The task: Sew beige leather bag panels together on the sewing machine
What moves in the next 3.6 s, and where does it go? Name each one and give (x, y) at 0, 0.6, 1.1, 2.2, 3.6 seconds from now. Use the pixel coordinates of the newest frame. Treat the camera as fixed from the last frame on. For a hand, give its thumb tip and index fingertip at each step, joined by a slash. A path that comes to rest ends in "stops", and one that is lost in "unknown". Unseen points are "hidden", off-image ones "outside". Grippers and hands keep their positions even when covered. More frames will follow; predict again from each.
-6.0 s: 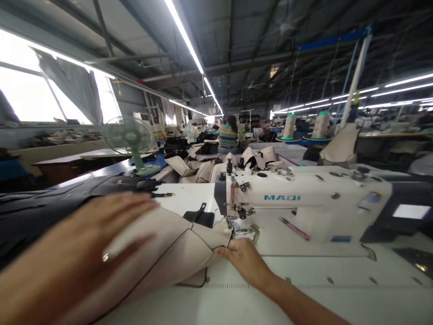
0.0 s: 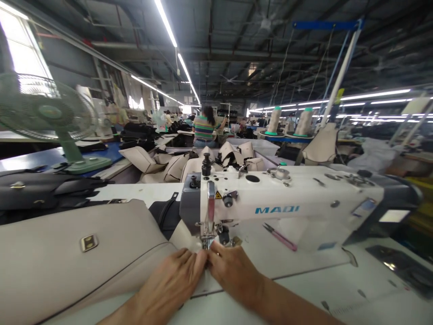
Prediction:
beige leather bag panel assembly: (85, 257) (76, 260) (100, 237) (115, 228) (102, 241)
left hand: (187, 265)/(199, 266) (157, 280)/(186, 266) (183, 272)/(194, 269) (189, 253)/(192, 260) (193, 253)/(189, 253)
right hand: (207, 261)/(207, 263) (205, 268)/(205, 272) (206, 270)/(202, 266) (206, 257)/(204, 260) (221, 244)/(223, 251)

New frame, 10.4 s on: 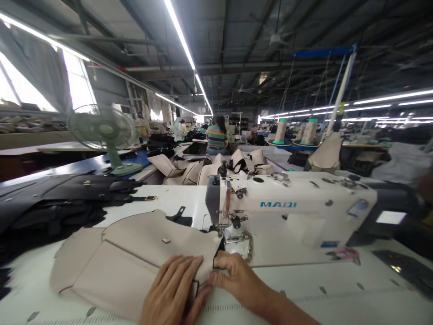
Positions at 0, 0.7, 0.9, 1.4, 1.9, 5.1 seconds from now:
beige leather bag panel assembly: (135, 260) (144, 257) (150, 252) (160, 224) (157, 234) (174, 237)
left hand: (202, 286)/(200, 260) (191, 285)/(202, 275) (198, 280)/(208, 271) (210, 307)/(217, 319) (219, 303)/(216, 283) unknown
right hand: (207, 276)/(199, 280) (225, 272)/(220, 270) (209, 295)/(211, 263) (214, 314)/(208, 303) (221, 296)/(221, 302) (233, 254)/(218, 251)

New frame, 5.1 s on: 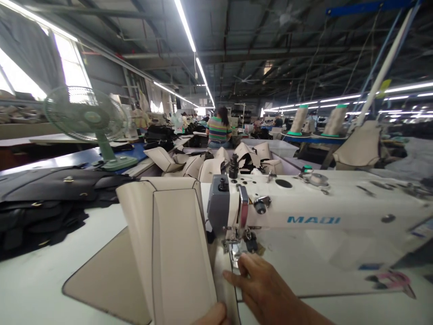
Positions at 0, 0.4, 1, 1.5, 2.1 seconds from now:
beige leather bag panel assembly: (166, 257) (171, 240) (175, 213) (170, 202) (158, 208)
right hand: (246, 282)/(225, 277) (239, 283)/(227, 278) (242, 278)/(228, 269) (229, 264)/(231, 270) (233, 271)/(231, 278)

